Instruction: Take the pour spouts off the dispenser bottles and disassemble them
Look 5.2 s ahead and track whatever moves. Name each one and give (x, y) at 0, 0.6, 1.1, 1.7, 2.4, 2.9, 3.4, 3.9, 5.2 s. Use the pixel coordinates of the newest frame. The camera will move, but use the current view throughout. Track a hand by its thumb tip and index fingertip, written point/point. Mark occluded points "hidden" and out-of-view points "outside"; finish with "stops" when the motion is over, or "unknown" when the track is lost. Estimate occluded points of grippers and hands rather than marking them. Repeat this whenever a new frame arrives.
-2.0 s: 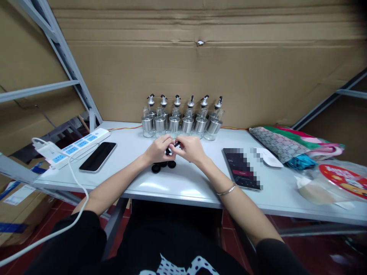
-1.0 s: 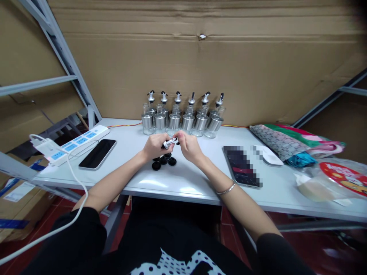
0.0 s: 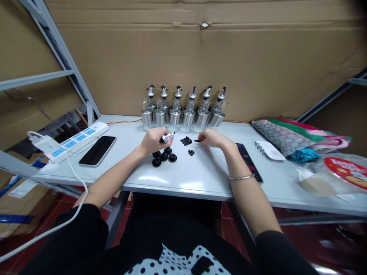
thin black spout lever: (197, 141) (197, 146) (194, 146) (193, 146) (190, 143) (191, 137) (183, 139) stops
right hand: (203, 144)/(199, 143) (203, 146)/(197, 148) (200, 144)/(197, 147) (200, 146)/(195, 148) (194, 145)/(192, 151) (193, 137)/(189, 136) (186, 136)/(188, 138) (186, 137)/(187, 138) (188, 141)/(189, 141)

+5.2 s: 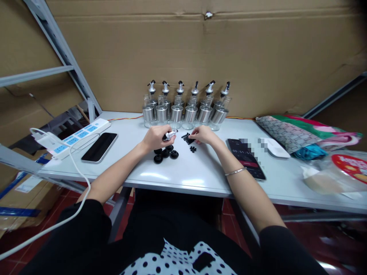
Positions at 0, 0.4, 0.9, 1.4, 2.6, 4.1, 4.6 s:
small black spout tip plug: (177, 131) (177, 131) (179, 133) (180, 135) (196, 141) (189, 147) (190, 148)
left hand: (174, 136)/(169, 136) (174, 136)/(170, 136) (177, 139)/(172, 136) (179, 139)/(176, 135) stops
right hand: (189, 138)/(191, 137) (190, 141)/(192, 139) (181, 127)/(183, 132) (177, 128)/(181, 137) (195, 141)/(198, 144) (188, 146)/(192, 149) (187, 148)/(192, 149)

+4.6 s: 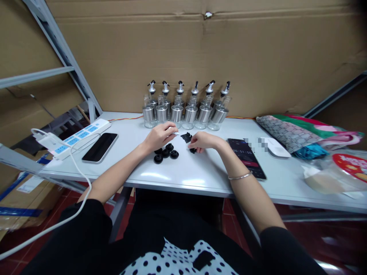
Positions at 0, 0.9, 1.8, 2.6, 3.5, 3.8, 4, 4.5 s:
left hand: (175, 134)/(177, 133) (175, 134)/(177, 134) (177, 135)/(179, 131) (180, 139)/(181, 128) (178, 138)/(180, 128) (177, 138)/(179, 130) (177, 139)/(178, 130) (173, 142)/(173, 132)
right hand: (188, 148)/(192, 149) (196, 156)/(190, 149) (181, 139)/(180, 135) (180, 134)/(181, 130) (176, 135)/(179, 131) (177, 137)/(183, 135) (177, 136)/(180, 137) (174, 135)/(174, 139)

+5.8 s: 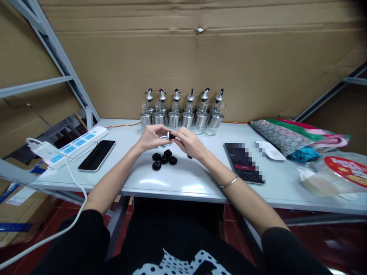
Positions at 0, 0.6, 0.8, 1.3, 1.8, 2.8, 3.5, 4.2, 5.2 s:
silver metal pour spout shell: (166, 135) (164, 132) (169, 138) (169, 136) (166, 137) (179, 128) (174, 137) (166, 136) (166, 139)
round black spout base: (171, 136) (170, 132) (173, 137) (173, 136) (171, 137) (183, 131) (178, 137) (171, 136) (171, 138)
right hand: (173, 139)/(169, 137) (179, 131)/(180, 126) (174, 135)/(174, 136) (173, 139)/(175, 136) (173, 140)/(174, 141) (183, 133)/(183, 132) (178, 134)/(178, 135) (174, 139)/(172, 138) (171, 140)/(171, 139)

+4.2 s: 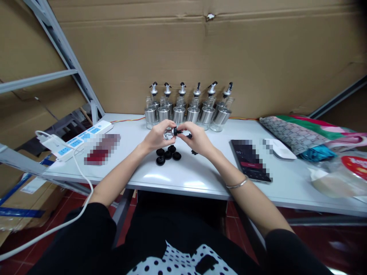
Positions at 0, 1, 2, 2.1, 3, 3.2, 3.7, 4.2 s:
silver metal pour spout shell: (171, 131) (171, 134) (170, 132) (170, 132) (170, 132) (169, 127) (161, 128) (164, 133)
round black spout base: (176, 131) (176, 133) (176, 131) (176, 131) (186, 127) (187, 123) (186, 121) (181, 144)
left hand: (173, 136)/(175, 129) (174, 137)/(177, 132) (177, 136)/(176, 130) (176, 135)/(176, 129) (175, 135)/(174, 131) (172, 130)/(171, 125) (162, 128)/(165, 126) (170, 138)/(168, 129)
right hand: (179, 135)/(177, 133) (176, 135)/(176, 135) (177, 133)/(177, 131) (178, 134)/(177, 131) (191, 128)/(185, 131) (190, 125)/(186, 123) (190, 125)/(184, 120) (186, 145)/(178, 144)

